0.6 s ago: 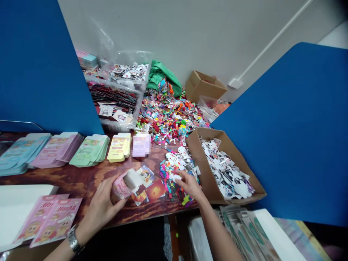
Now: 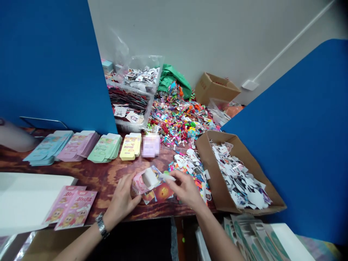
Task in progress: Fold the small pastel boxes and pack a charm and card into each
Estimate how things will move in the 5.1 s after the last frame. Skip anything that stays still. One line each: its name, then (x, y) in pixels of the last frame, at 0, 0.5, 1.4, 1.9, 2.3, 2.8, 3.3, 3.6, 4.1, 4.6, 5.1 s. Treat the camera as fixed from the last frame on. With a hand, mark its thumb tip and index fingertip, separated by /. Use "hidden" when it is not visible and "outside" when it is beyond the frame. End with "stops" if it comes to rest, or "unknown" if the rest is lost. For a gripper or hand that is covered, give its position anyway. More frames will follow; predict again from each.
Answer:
small pink box: (144, 181) (139, 184) (136, 185) (132, 180) (135, 178) (135, 177) (136, 176) (137, 177) (138, 175) (133, 174) (128, 182)
white-tagged charm: (168, 178) (159, 181) (143, 187) hidden hidden hidden hidden hidden hidden hidden hidden
small red charm: hidden hidden hidden hidden (165, 130) (174, 126) (170, 130) (169, 133) (170, 133) (133, 166) hidden
left hand: (139, 191)/(137, 172) (137, 192)/(136, 172) (136, 195)/(137, 176) (134, 192)/(132, 173) (135, 192)/(130, 173) (135, 192)/(131, 172) (136, 191)/(133, 172) (135, 192)/(133, 172) (137, 190)/(135, 170) (138, 184)/(128, 162) (134, 191)/(132, 173)
right hand: (168, 179)/(166, 181) (148, 185)/(142, 185) (147, 188)/(146, 173) (166, 147)/(165, 144) (163, 133)/(167, 128) (173, 128)/(175, 125) (168, 131)/(168, 133) (166, 134)/(167, 135) (167, 135)/(169, 136) (135, 165)/(133, 164) (141, 179)/(134, 174)

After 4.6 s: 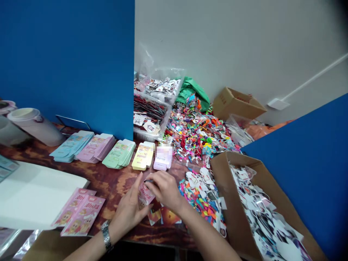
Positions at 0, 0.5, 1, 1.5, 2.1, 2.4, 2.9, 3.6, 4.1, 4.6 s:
small pink box: (146, 192) (145, 199) (144, 199) (130, 207) (91, 218) stops
small pink box: hidden hidden hidden hidden (90, 147) (99, 142) (99, 144) (118, 163) (132, 187) (130, 195)
left hand: (147, 200)/(140, 175) (143, 209)/(144, 189) (141, 209)/(137, 183) (126, 217)/(134, 189) (107, 177)/(97, 161) (108, 144)/(94, 137) (109, 146)/(91, 140) (121, 171)/(113, 157) (133, 195)/(134, 179) (134, 199)/(129, 172)
right hand: (149, 182)/(147, 180) (153, 199)/(147, 192) (149, 202)/(140, 197) (138, 215)/(131, 200) (135, 212)/(130, 201) (135, 211)/(132, 200) (130, 210)/(128, 199) (134, 185)/(134, 169) (145, 181)/(141, 173) (140, 195)/(132, 183)

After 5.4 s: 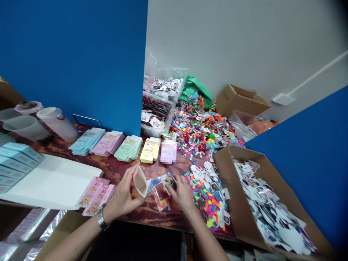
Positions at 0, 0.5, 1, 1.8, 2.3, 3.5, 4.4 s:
small pink box: (139, 181) (144, 178) (150, 186) (158, 188) (158, 190) (167, 190) (162, 186)
cartoon picture card: (169, 182) (172, 174) (158, 183) (157, 187) (157, 188) hidden hidden
white-tagged charm: hidden hidden hidden (210, 165) (209, 166) (175, 187) hidden
left hand: (145, 189)/(140, 164) (142, 188)/(140, 166) (150, 192)/(148, 176) (154, 196)/(153, 176) (155, 198)/(154, 178) (165, 198)/(165, 179) (157, 193)/(158, 176)
right hand: (166, 185)/(169, 178) (180, 177)/(177, 172) (163, 187)/(157, 178) (200, 169)/(201, 169) (207, 169)/(204, 168) (182, 188)/(179, 189) (186, 159)/(182, 156)

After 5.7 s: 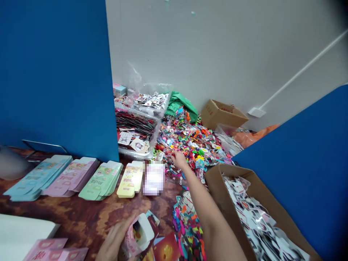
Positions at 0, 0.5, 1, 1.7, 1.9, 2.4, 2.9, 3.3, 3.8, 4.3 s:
small pink box: hidden (123, 244) outside outside outside hidden hidden hidden hidden outside
small red charm: (172, 155) (170, 173) (122, 232) hidden hidden hidden hidden hidden hidden hidden
right hand: (172, 156)/(172, 156) (172, 173)/(170, 174) (127, 238)/(120, 221) (125, 257)/(121, 237) (132, 254)/(120, 246) outside/(112, 253) outside/(110, 253) outside/(121, 243) outside/(119, 245) outside/(103, 239)

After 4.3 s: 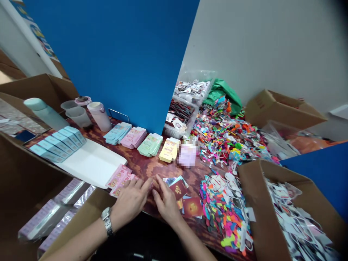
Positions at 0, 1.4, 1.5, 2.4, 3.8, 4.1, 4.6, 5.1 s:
small pink box: (133, 135) (154, 149) (161, 158) (169, 176) (167, 177) (167, 179) (167, 179) (176, 185)
dark red card: hidden hidden hidden hidden (178, 188) (178, 189) (195, 177) (175, 183)
left hand: (147, 191)/(154, 178) (154, 159)/(149, 143) (157, 167)/(155, 151) (166, 183)/(166, 159) (171, 189)/(167, 164) (167, 191)/(166, 166) (166, 186)/(164, 171) (174, 193)/(171, 175)
right hand: (157, 191)/(157, 175) (166, 173)/(165, 158) (166, 171)/(165, 157) (175, 180)/(169, 169) (176, 195)/(184, 187) (180, 191)/(185, 184) (207, 183)/(205, 180) (222, 197)/(219, 190)

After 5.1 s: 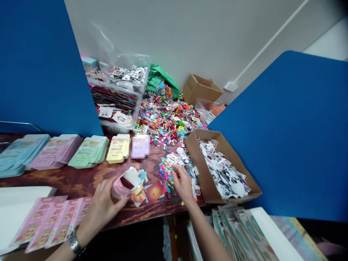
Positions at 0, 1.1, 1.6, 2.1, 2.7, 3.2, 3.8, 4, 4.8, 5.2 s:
small pink box: (125, 184) (133, 188) (135, 188) (136, 189) (135, 188) (133, 181) (130, 179) (133, 178) (134, 181) (130, 173)
dark red card: (127, 182) (135, 187) (137, 187) (139, 187) hidden hidden hidden hidden hidden hidden
white-tagged charm: hidden hidden (180, 183) (179, 175) (141, 181) (136, 174) hidden hidden hidden hidden
cream-tagged charm: hidden hidden hidden hidden hidden hidden hidden hidden (162, 129) (133, 162)
left hand: (128, 192)/(121, 175) (134, 196)/(129, 177) (137, 197)/(131, 178) (139, 197)/(134, 178) (136, 195)/(133, 175) (134, 188)/(131, 170) (130, 187)/(126, 169) (132, 186)/(128, 167) (135, 188)/(130, 169) (130, 179)/(124, 164)
right hand: (172, 171)/(170, 166) (183, 160)/(180, 161) (184, 182)/(183, 180) (177, 177)/(180, 181) (146, 186)/(144, 189) (140, 181)/(135, 179) (161, 133)/(162, 128) (159, 134)/(161, 128) (165, 128)/(163, 128) (138, 159)/(136, 160)

